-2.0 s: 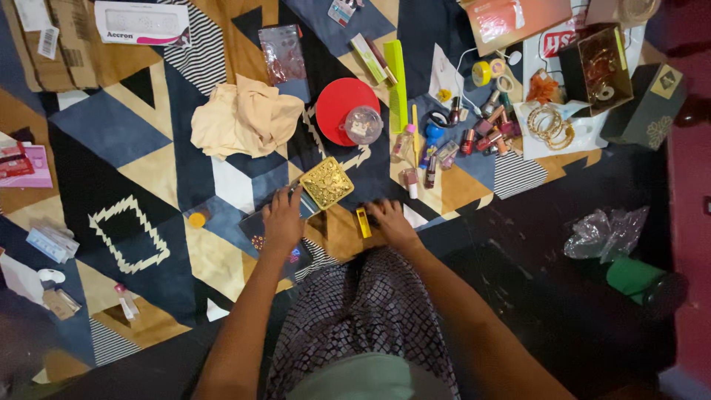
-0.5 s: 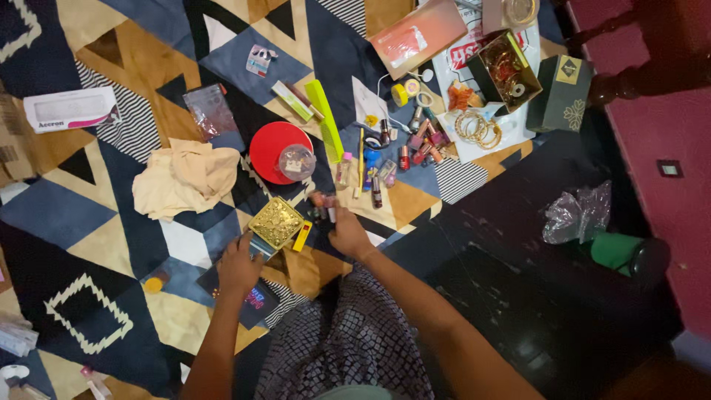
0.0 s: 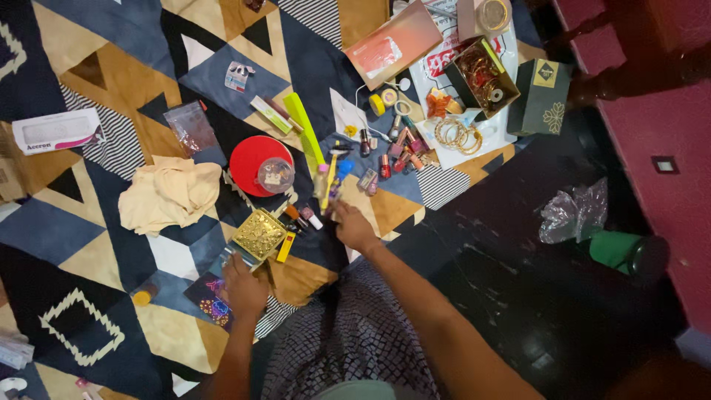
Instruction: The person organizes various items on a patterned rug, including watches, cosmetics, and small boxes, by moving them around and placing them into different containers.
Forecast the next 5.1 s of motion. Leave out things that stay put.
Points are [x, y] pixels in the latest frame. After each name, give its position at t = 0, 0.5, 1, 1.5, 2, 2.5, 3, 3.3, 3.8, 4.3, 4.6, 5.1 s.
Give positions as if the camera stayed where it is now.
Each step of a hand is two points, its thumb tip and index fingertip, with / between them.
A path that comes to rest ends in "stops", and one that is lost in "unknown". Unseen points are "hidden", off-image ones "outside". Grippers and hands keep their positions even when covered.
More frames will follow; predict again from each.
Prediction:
round wire-frame glasses: hidden hidden hidden hidden hidden hidden hidden hidden [494, 101] [497, 100] [482, 71] [396, 74]
clear bottle with pink cap: [321, 181] [308, 187] stops
left hand: [260, 270]/[234, 252] [285, 270]/[257, 251] [291, 268]/[266, 252] [295, 266]/[271, 253] [298, 272]/[277, 260] [298, 264]/[282, 252] [299, 265]/[289, 257] [300, 265]/[293, 257] [299, 267]/[291, 261] [300, 265]/[292, 259] [316, 241]/[311, 238] [341, 221]/[335, 214]
right hand: [343, 221]/[334, 207] [360, 187]/[365, 172] [360, 189]/[366, 162] [366, 161]/[371, 141] [337, 130]/[333, 101] [462, 110]/[471, 106] [460, 107]/[470, 104] [469, 105]/[478, 99] [493, 101]/[496, 99] [491, 99]/[502, 89] [458, 98]/[474, 70] [389, 94]/[389, 84]

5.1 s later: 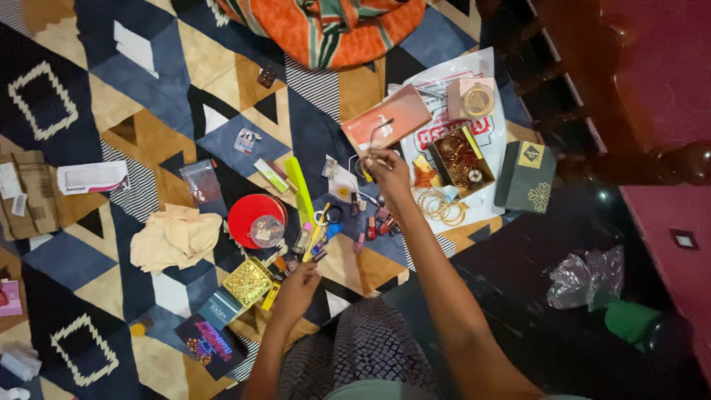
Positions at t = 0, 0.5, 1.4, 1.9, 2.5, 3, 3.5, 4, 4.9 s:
open gold-lined cardboard box: [461, 160] [461, 160] [448, 158] [443, 167] [325, 274] [329, 289] [323, 294] stops
round wire-frame glasses: [372, 148] [326, 132] [318, 133] stops
bunch of dark bangles with a white ring: [473, 174] [473, 174] hidden hidden [350, 260] stops
bunch of red and gold bangles: [458, 156] [458, 156] [446, 157] [443, 165] [317, 278] [321, 294] [316, 298] stops
left hand: [318, 275]/[315, 267] [299, 306]/[293, 301] [279, 331]/[275, 327] [277, 334]/[271, 333] [280, 328]/[275, 322] [260, 350]/[254, 348] [254, 363]/[249, 358] [258, 362]/[253, 356] [259, 359]/[254, 353]
right hand: [370, 162]/[371, 153] [347, 144]/[350, 135] [438, 172]/[440, 167] [433, 184]/[438, 183] [356, 298]/[353, 294] [355, 296]/[353, 287] [337, 292]/[345, 270] [337, 295]/[346, 270] [343, 287]/[352, 273]

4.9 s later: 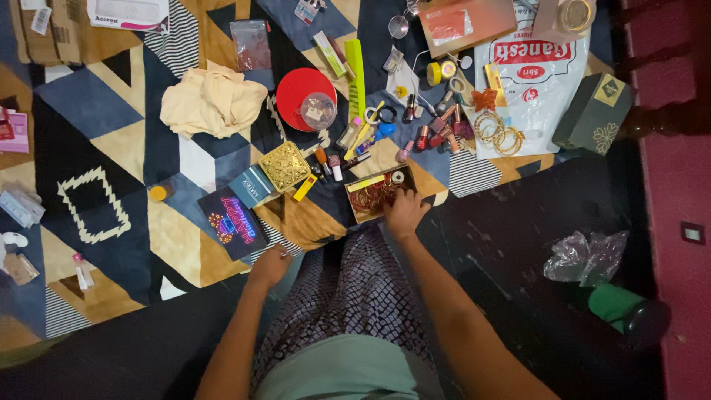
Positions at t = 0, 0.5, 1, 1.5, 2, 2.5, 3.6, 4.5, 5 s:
bunch of dark bangles with a white ring: [397, 179] [396, 181] [398, 182] [397, 190] [399, 194] [397, 209] [525, 107] [527, 100] [527, 100]
left hand: [290, 257]/[283, 251] [286, 259]/[279, 253] [285, 259]/[278, 253] [283, 259]/[277, 254] [285, 256]/[280, 249] [304, 236]/[302, 234] [335, 231]/[326, 230] [342, 220]/[341, 210] [333, 229]/[334, 211]
right hand: [386, 205]/[398, 193] [387, 206]/[395, 186] [389, 206]/[391, 180] [386, 203]/[391, 178] [387, 202]/[407, 181] [383, 218]/[396, 182] [510, 116]/[536, 91] [426, 170]/[427, 163] [368, 208]/[379, 190]

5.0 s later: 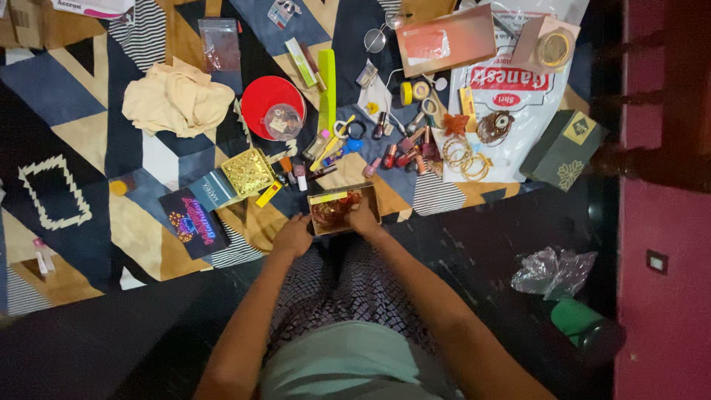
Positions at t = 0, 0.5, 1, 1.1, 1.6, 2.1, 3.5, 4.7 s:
bunch of red and gold bangles: [332, 212] [339, 212] [340, 211] [342, 211] [344, 209] [349, 201] [442, 156] [481, 104]
left hand: [308, 232]/[310, 214] [293, 236]/[293, 223] [274, 242]/[273, 235] [274, 243]/[273, 236] [271, 251]/[269, 241] [268, 253]/[266, 248] [287, 226]/[283, 222] [296, 232]/[291, 228]
right hand: [345, 213]/[357, 195] [338, 223]/[347, 199] [333, 221]/[352, 198] [334, 221]/[357, 197] [334, 224]/[355, 197] [345, 212]/[337, 192] [440, 165]/[458, 138] [366, 194]/[372, 192]

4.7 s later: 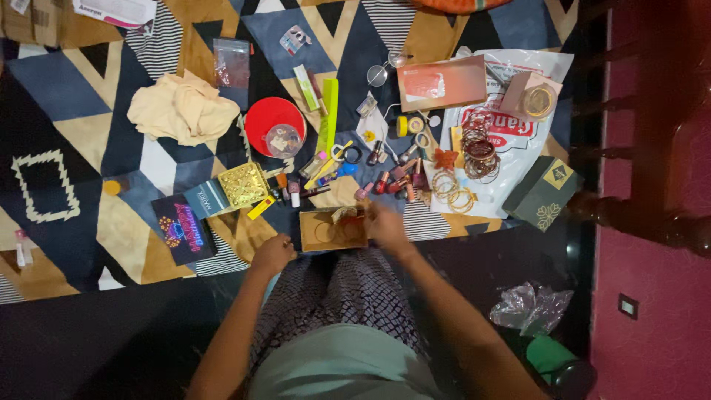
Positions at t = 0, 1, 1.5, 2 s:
left hand: [292, 246]/[287, 242] [244, 278]/[244, 272] [240, 282]/[239, 277] [259, 267]/[256, 260]
right hand: [366, 216]/[371, 214] [337, 234]/[347, 232] [333, 238]/[347, 235] [353, 233]/[351, 226]

